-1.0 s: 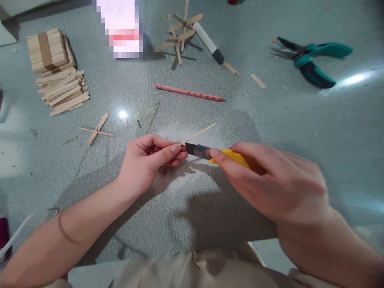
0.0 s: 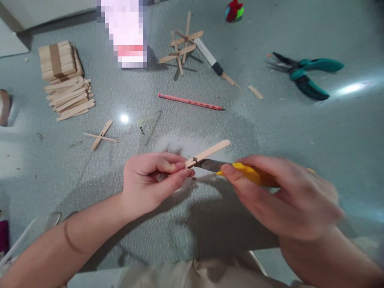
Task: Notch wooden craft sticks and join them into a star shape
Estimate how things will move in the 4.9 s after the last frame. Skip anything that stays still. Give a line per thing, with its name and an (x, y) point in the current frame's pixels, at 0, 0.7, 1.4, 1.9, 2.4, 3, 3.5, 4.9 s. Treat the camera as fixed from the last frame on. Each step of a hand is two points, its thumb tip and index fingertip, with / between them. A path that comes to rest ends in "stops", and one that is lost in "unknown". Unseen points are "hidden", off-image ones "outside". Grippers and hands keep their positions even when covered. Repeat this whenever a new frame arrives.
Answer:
yellow utility knife: (252, 174) (248, 172) (244, 168) (234, 166) (238, 177) (233, 183) (232, 183) (234, 179)
notched wooden craft stick: (196, 160) (196, 162) (187, 152) (181, 151) (200, 172) (198, 173) (197, 174) (202, 177)
left hand: (189, 173)/(179, 181) (189, 173)/(178, 179) (181, 160)/(183, 153) (175, 154)/(181, 154) (191, 171)/(198, 170) (201, 181)/(194, 159) (196, 180)/(192, 161) (206, 189)/(200, 172)
right hand: (226, 174)/(228, 171) (227, 168)/(220, 175) (225, 169)/(212, 166) (224, 170)/(214, 161) (207, 178)/(211, 188) (207, 182)/(217, 192) (206, 182)/(214, 192) (197, 185)/(203, 193)

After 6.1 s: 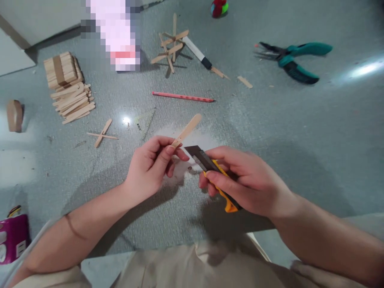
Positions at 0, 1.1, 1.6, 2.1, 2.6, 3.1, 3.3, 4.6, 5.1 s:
yellow utility knife: (215, 174) (213, 173) (238, 158) (259, 163) (257, 164) (256, 162) (255, 163) (233, 161) (227, 161)
notched wooden craft stick: (178, 142) (181, 145) (188, 151) (211, 171) (209, 172) (209, 174) (208, 174) (195, 166) (197, 162)
left hand: (175, 146)/(181, 149) (176, 152)/(180, 152) (184, 155)/(186, 157) (184, 177)/(202, 178) (187, 184)/(204, 182) (189, 186)/(204, 185) (197, 185)/(203, 175) (183, 169)/(194, 171) (192, 165)/(190, 169)
right hand: (202, 174)/(195, 170) (199, 171)/(188, 169) (226, 155)/(222, 148) (223, 165)/(228, 161) (225, 163)/(228, 160) (230, 167)/(230, 163) (231, 166)/(226, 163) (210, 157)/(211, 156) (205, 154)/(207, 153)

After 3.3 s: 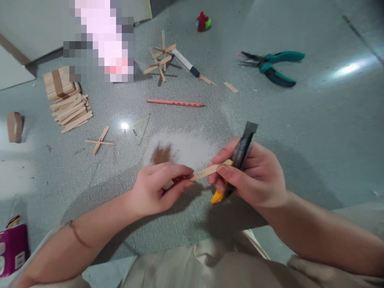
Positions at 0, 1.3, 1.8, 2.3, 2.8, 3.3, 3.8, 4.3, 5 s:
yellow utility knife: (236, 162) (219, 162) (215, 161) (225, 166) (232, 175) (239, 167) (222, 173) (208, 141) (232, 138)
notched wooden craft stick: (199, 174) (188, 168) (190, 164) (192, 166) (192, 170) (197, 165) (192, 170) (144, 171) (181, 149)
left hand: (190, 185)/(194, 175) (177, 171)/(188, 172) (186, 167)/(184, 171) (182, 170)/(184, 175) (186, 167)/(184, 164) (183, 174)/(185, 167) (192, 174)/(190, 176) (146, 175)/(149, 173) (97, 146)/(97, 137)
right hand: (217, 165)/(215, 163) (201, 159)/(202, 158) (197, 156)/(199, 155) (197, 158)/(199, 155) (198, 164)/(199, 159) (208, 154)/(207, 152) (201, 162)/(196, 156) (201, 145)/(199, 129) (191, 147)/(186, 148)

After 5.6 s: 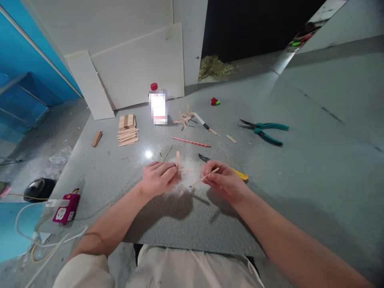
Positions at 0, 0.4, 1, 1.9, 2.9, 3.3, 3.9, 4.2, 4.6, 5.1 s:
notched wooden craft stick: (205, 177) (211, 175) (207, 185) (201, 178) (203, 174) (205, 174) (205, 176) (205, 177) (197, 178) (194, 176)
cross of two joined craft sticks: (179, 168) (188, 172) (187, 178) (189, 180) (189, 179) (190, 178) (190, 180) (189, 181) (191, 180) (191, 177)
left hand: (175, 173)/(177, 173) (185, 176)/(189, 175) (183, 182)/(188, 183) (186, 181)/(187, 179) (189, 181)/(188, 181) (191, 181)/(189, 180) (189, 181)/(188, 182) (188, 181)/(188, 184) (190, 181)/(190, 184) (189, 179)/(189, 180)
right hand: (208, 175)/(208, 175) (213, 173)/(214, 176) (210, 184)/(210, 185) (205, 185)/(205, 188) (205, 181)/(209, 191) (203, 180)/(209, 188) (203, 181)/(214, 190) (205, 182)/(215, 192) (198, 181)/(207, 190) (198, 184)/(202, 188)

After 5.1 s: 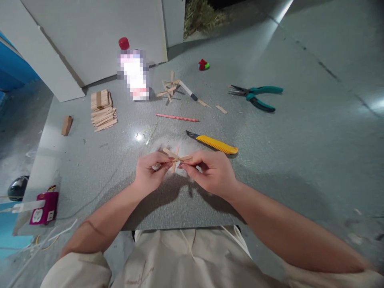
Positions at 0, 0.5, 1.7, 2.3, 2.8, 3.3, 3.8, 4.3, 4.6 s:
notched wooden craft stick: (178, 158) (177, 165) (179, 166) stops
cross of two joined craft sticks: (176, 160) (176, 164) (182, 166) stops
left hand: (173, 163)/(173, 164) (171, 167)/(173, 172) (180, 177)/(185, 158) (181, 175)/(183, 157) (182, 180)/(187, 153) (179, 168)/(184, 163) (181, 167)/(183, 161) (178, 171)/(183, 161) (180, 167)/(183, 161)
right hand: (183, 167)/(187, 171) (182, 172)/(191, 181) (185, 168)/(184, 168) (183, 169)/(185, 168) (185, 167)/(182, 168) (183, 165)/(186, 167) (183, 167)/(188, 170) (182, 170)/(188, 174) (181, 168)/(187, 169)

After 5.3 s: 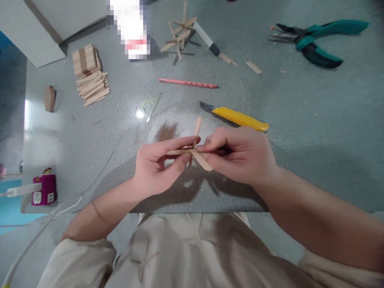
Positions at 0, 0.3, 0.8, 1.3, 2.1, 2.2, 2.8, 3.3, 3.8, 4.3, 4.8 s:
notched wooden craft stick: (192, 151) (194, 154) (195, 157) (193, 152) (198, 160) (196, 161) (201, 162) (203, 162) (203, 162) (199, 159) (187, 147)
cross of two joined craft sticks: (195, 150) (197, 153) (199, 156) (196, 151) (199, 161) (199, 161) (202, 161) (204, 162) (204, 160) (200, 159) (191, 146)
left hand: (190, 159)/(199, 142) (193, 164)/(195, 147) (195, 165)/(201, 147) (193, 162)/(198, 148) (203, 171)/(196, 159) (200, 169)/(197, 157) (199, 173)/(198, 165) (198, 174)/(194, 170) (201, 172)/(198, 159) (195, 168)/(200, 157) (191, 157)/(186, 144)
right hand: (195, 156)/(201, 161) (198, 158)/(204, 164) (201, 159)/(203, 166) (198, 156)/(204, 160) (199, 162)/(211, 166) (197, 162)/(208, 163) (197, 168)/(206, 161) (200, 168)/(204, 161) (196, 165)/(210, 158) (195, 164)/(210, 162) (194, 151)/(198, 152)

